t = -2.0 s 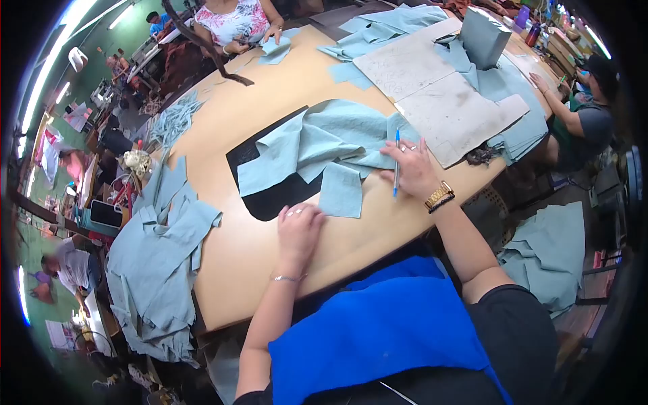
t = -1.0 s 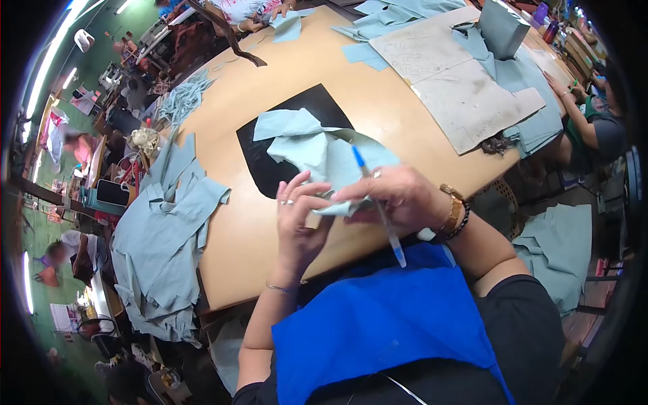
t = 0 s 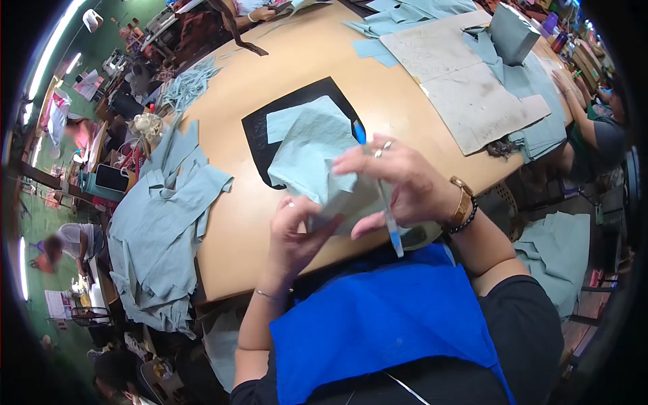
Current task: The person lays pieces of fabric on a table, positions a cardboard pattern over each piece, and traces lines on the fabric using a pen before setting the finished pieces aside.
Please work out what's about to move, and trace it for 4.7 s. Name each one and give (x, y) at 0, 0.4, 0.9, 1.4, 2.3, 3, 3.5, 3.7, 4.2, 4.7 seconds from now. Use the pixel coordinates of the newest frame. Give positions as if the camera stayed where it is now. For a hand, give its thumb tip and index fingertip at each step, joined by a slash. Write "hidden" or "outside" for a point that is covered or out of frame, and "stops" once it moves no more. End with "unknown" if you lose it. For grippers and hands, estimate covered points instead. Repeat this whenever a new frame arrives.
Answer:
blue ballpoint pen: (381, 190) (471, 165) (530, 141) (477, 169) (433, 190) (494, 132) (535, 85) (550, 82) (546, 66) (583, 92)
light blue fabric piece: (314, 157) (335, 184) (361, 170) outside (324, 175) (326, 181) (326, 181) (329, 177) (328, 225) (297, 183)
cardboard pattern: (456, 81) (456, 81) (456, 81) (456, 81) (456, 81) (455, 81) (464, 53) (438, 50) (357, 91) (404, 85)
left hand: (337, 221)/(323, 219) (293, 222)/(290, 219) (224, 216)/(216, 217) (122, 42)/(119, 34) (270, 256)/(281, 238) (290, 261)/(268, 246) (272, 249)/(254, 235) (286, 224)/(271, 212) (303, 197)/(289, 173) (261, 194)/(249, 196)
right hand: (357, 214)/(349, 177) (429, 173)/(435, 162) (461, 65)/(458, 63) outside (426, 188)/(422, 181) (520, 114)/(519, 119) (519, 56)/(522, 47) (508, 26)/(505, 12) outside (505, 3)/outside

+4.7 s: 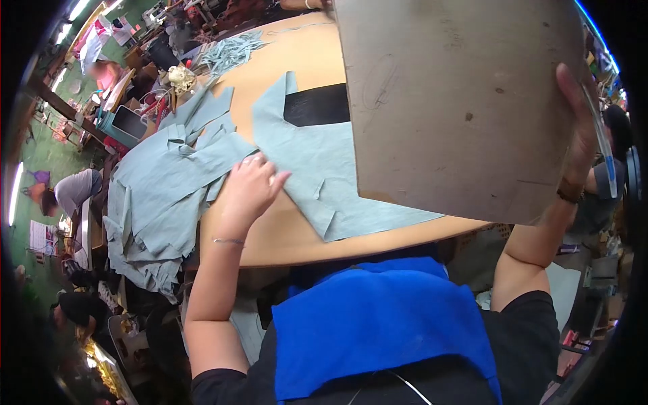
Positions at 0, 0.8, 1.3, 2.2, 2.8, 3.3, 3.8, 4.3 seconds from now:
blue ballpoint pen: (603, 152) (558, 123) (496, 135) (446, 145) (452, 147) (454, 148) stops
light blue fabric piece: (324, 172) (383, 77) stops
cardboard pattern: (456, 106) (412, 116) (359, 150) (364, 166) (361, 168) (353, 173) (365, 169) (359, 175)
left hand: (289, 173)/(274, 172) (286, 157)/(286, 153) (262, 176)/(259, 168) (269, 183)/(260, 172) (270, 185)/(255, 173) (272, 187)/(256, 175) (274, 175)/(259, 160) (339, 145)/(333, 119)
right hand: (563, 66)/(546, 42) (501, 61)/(484, 29) (459, 119)/(456, 106) (428, 150)/(439, 134) (440, 149)/(443, 139) (439, 146)/(444, 137) (440, 144)/(444, 138) (440, 150)/(444, 140)

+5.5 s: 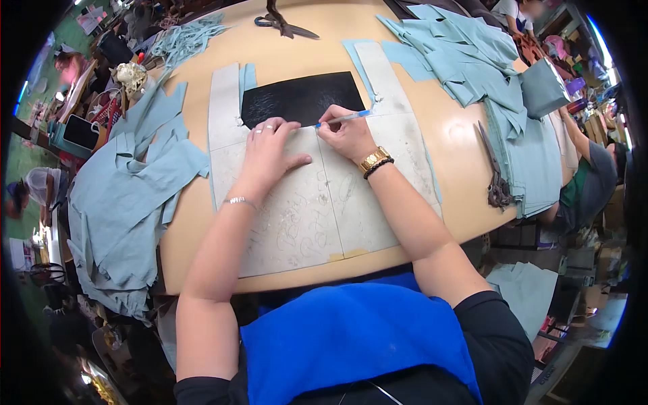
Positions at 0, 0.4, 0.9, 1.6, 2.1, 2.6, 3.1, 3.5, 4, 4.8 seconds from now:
blue ballpoint pen: (343, 119) (344, 118) (346, 104) (264, 106) (281, 98) (407, 94) (404, 96) (411, 94) (458, 156) (482, 132)
cardboard pattern: (329, 190) (329, 190) (329, 190) (329, 190) (329, 190) (329, 190) (329, 190) (329, 190) (342, 213) (466, 97)
left hand: (307, 155)/(295, 128) (304, 158)/(291, 140) (291, 164)/(270, 142) (292, 161)/(263, 137) (292, 162)/(268, 139) (293, 163)/(269, 140) (293, 163)/(270, 139) (293, 162)/(269, 139) (279, 200)/(255, 167) (271, 202)/(239, 171)
right hand: (322, 126)/(326, 125) (322, 125)/(325, 126) (321, 105)/(320, 104) (249, 121)/(251, 119) (260, 113)/(262, 111) (387, 96)/(388, 98) (384, 99)/(385, 101) (392, 92)/(391, 93) (436, 146)/(438, 142) (472, 122)/(472, 110)

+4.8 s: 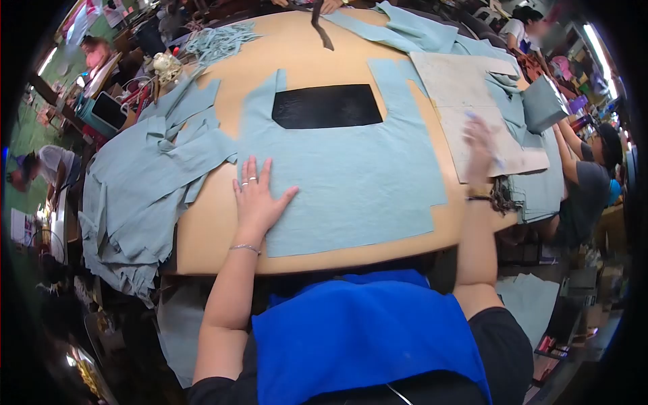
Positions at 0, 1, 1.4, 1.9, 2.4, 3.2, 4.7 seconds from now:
blue ballpoint pen: (483, 138) (366, 123) (389, 120) (422, 154) (416, 162) (411, 168) (391, 186)
light blue fabric piece: (339, 182) (339, 182) (327, 184) (173, 265) (195, 349) (188, 339) (188, 339)
light blue fabric piece: (142, 187) (142, 187) (142, 187) (142, 187) (142, 187) (146, 163) (266, 156)
left hand: (294, 190)/(267, 160) (293, 190)/(267, 159) (274, 178)/(242, 164) (112, 236)/(128, 226) (173, 387)/(175, 386) (124, 213)/(120, 207) (312, 214)/(304, 206)
right hand: (473, 128)/(473, 118) (347, 127)/(349, 128) (369, 112)/(367, 110) (405, 141)/(397, 134) (399, 150)/(390, 145) (395, 154)/(387, 150) (366, 185)/(372, 167)

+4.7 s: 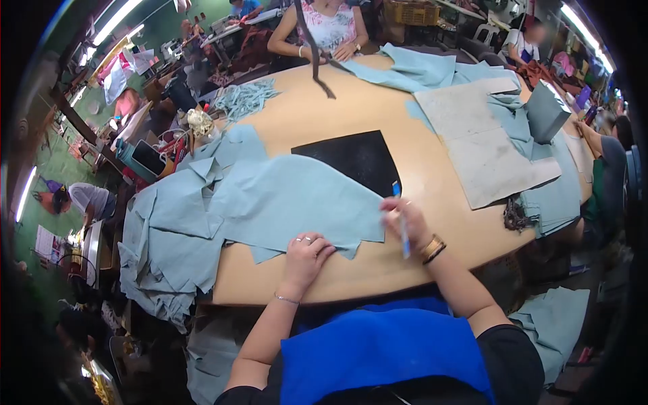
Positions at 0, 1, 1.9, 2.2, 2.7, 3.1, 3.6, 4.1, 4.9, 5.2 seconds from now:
blue ballpoint pen: (402, 221) (430, 122) (443, 212) (477, 222) (499, 187) (366, 200) (349, 203) (349, 211) (350, 204) (380, 188)
light blue fabric piece: (294, 202) (357, 180) (356, 184) (367, 219) (374, 218) (378, 235) (382, 212) (385, 209) (339, 237) (351, 227)
left hand: (334, 250)/(327, 244) (263, 150)/(270, 148) (292, 238)/(302, 226) (295, 275)/(302, 263) (304, 260)/(290, 247) (322, 223)/(304, 202) (337, 219)/(319, 204) (335, 198)/(328, 198) (306, 179)/(301, 162) (303, 198)/(290, 179)
right hand: (379, 222)/(383, 206) (421, 115)/(421, 115) (442, 206)/(434, 200) (465, 219)/(470, 206) (490, 171)/(501, 160) (356, 208)/(356, 192) (341, 212)/(337, 189) (342, 209)/(330, 194) (341, 213)/(345, 198) (369, 191)/(376, 177)

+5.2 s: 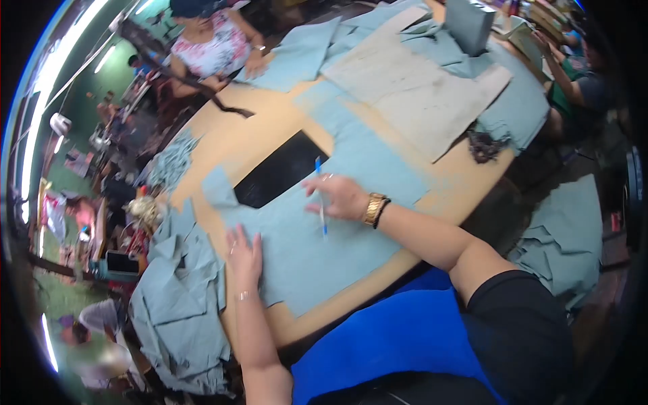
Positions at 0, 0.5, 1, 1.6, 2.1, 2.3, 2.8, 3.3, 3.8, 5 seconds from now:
blue ballpoint pen: (321, 196) (468, 115) (467, 38) (423, 112) (405, 160) (406, 161) (402, 157) (398, 167) (401, 182) (417, 169)
cardboard pattern: (410, 89) (407, 87) (390, 49) (313, 213) (328, 228) stops
light blue fabric piece: (324, 233) (322, 229) (312, 121) stops
left hand: (260, 236)/(240, 224) (303, 294)/(298, 291) (287, 295)/(285, 290) (252, 254)/(252, 242) (262, 273)/(247, 267) stops
right hand: (311, 206)/(312, 187) (458, 106)/(473, 112) (420, 22)/(419, 16) (376, 128)/(364, 114) (391, 173)/(392, 149) (393, 176)/(396, 152) (389, 169)/(394, 152) (396, 164)/(398, 163) (398, 177)/(399, 175) (412, 180)/(402, 165)

